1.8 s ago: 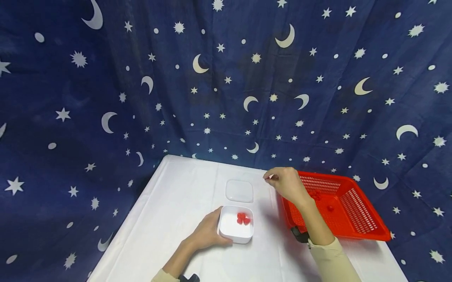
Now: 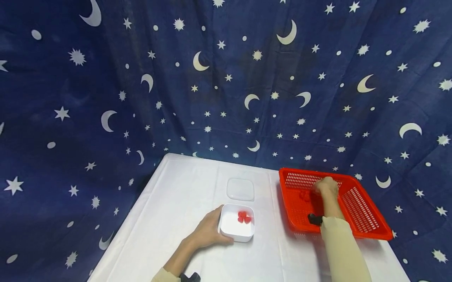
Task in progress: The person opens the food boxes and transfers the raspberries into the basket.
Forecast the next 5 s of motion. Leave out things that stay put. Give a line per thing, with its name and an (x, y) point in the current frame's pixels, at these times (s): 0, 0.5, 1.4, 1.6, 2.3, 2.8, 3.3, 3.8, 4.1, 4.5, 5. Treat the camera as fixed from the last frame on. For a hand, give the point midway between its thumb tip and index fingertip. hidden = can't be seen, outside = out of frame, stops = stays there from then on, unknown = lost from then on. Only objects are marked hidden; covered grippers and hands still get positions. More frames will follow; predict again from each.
red raspberry: (240, 219) (240, 219) (240, 219) (240, 219) (240, 219) (240, 219) (240, 220) (240, 220) (240, 221) (239, 218) (241, 203)
right hand: (321, 190) (322, 188) (313, 164) (303, 163) (249, 198) (242, 218) (241, 221) (241, 222) (241, 223) (239, 221) (241, 207)

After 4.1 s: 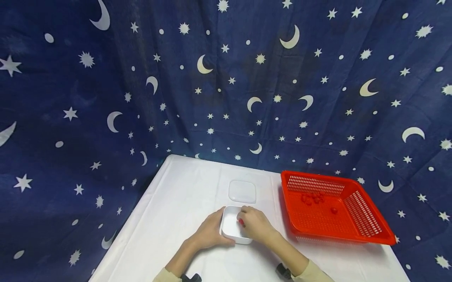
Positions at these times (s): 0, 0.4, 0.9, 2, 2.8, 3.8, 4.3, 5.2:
red raspberry: (242, 222) (241, 220) (243, 205) (279, 166) (309, 170) hidden hidden hidden
right hand: (243, 225) (240, 223) (243, 209) (280, 167) (310, 172) (322, 196) (322, 195) (312, 173)

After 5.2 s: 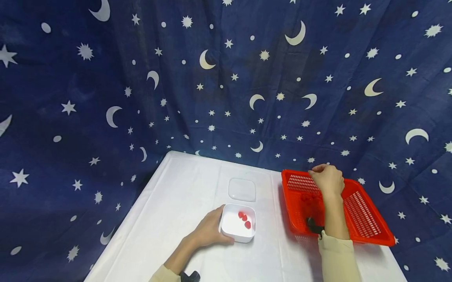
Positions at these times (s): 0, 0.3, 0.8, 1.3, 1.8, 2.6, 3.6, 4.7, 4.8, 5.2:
red raspberry: (244, 218) (244, 218) (244, 218) hidden hidden hidden (245, 201) (285, 161) (289, 160) (307, 164)
right hand: (313, 173) (292, 176) (249, 206) (245, 217) (245, 219) (243, 216) (242, 202) (285, 159) (290, 158) (306, 158)

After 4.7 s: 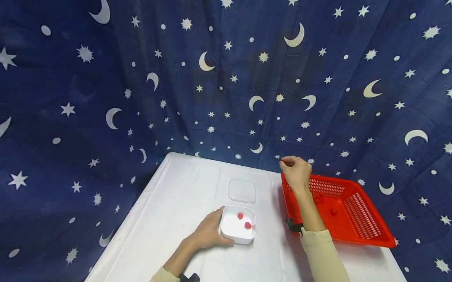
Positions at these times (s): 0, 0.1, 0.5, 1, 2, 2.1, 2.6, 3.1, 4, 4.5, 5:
red raspberry: (285, 162) (289, 161) (307, 165) (327, 169) hidden hidden hidden hidden hidden hidden hidden
right hand: (284, 161) (289, 159) (306, 159) (323, 170) (325, 194) (326, 194) (327, 191) (319, 179) (241, 212) (241, 219) (239, 220)

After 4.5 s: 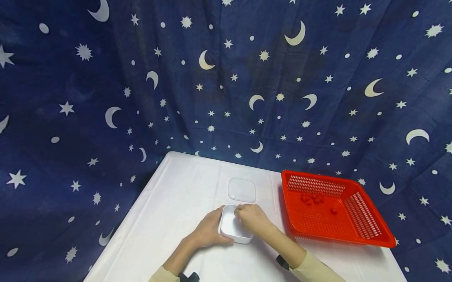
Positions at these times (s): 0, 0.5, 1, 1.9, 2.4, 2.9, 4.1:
red raspberry: hidden hidden hidden (241, 191) (268, 170) (295, 161) hidden
right hand: (241, 218) (239, 219) (238, 219) (241, 194) (268, 170) (296, 160) (325, 190)

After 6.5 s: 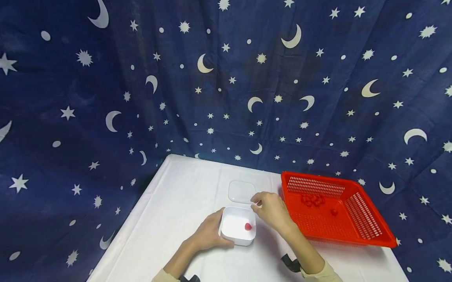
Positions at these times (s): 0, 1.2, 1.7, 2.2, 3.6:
red raspberry: (248, 226) hidden hidden (241, 210) (293, 163)
right hand: (254, 205) (247, 227) (246, 223) (241, 213) (297, 163)

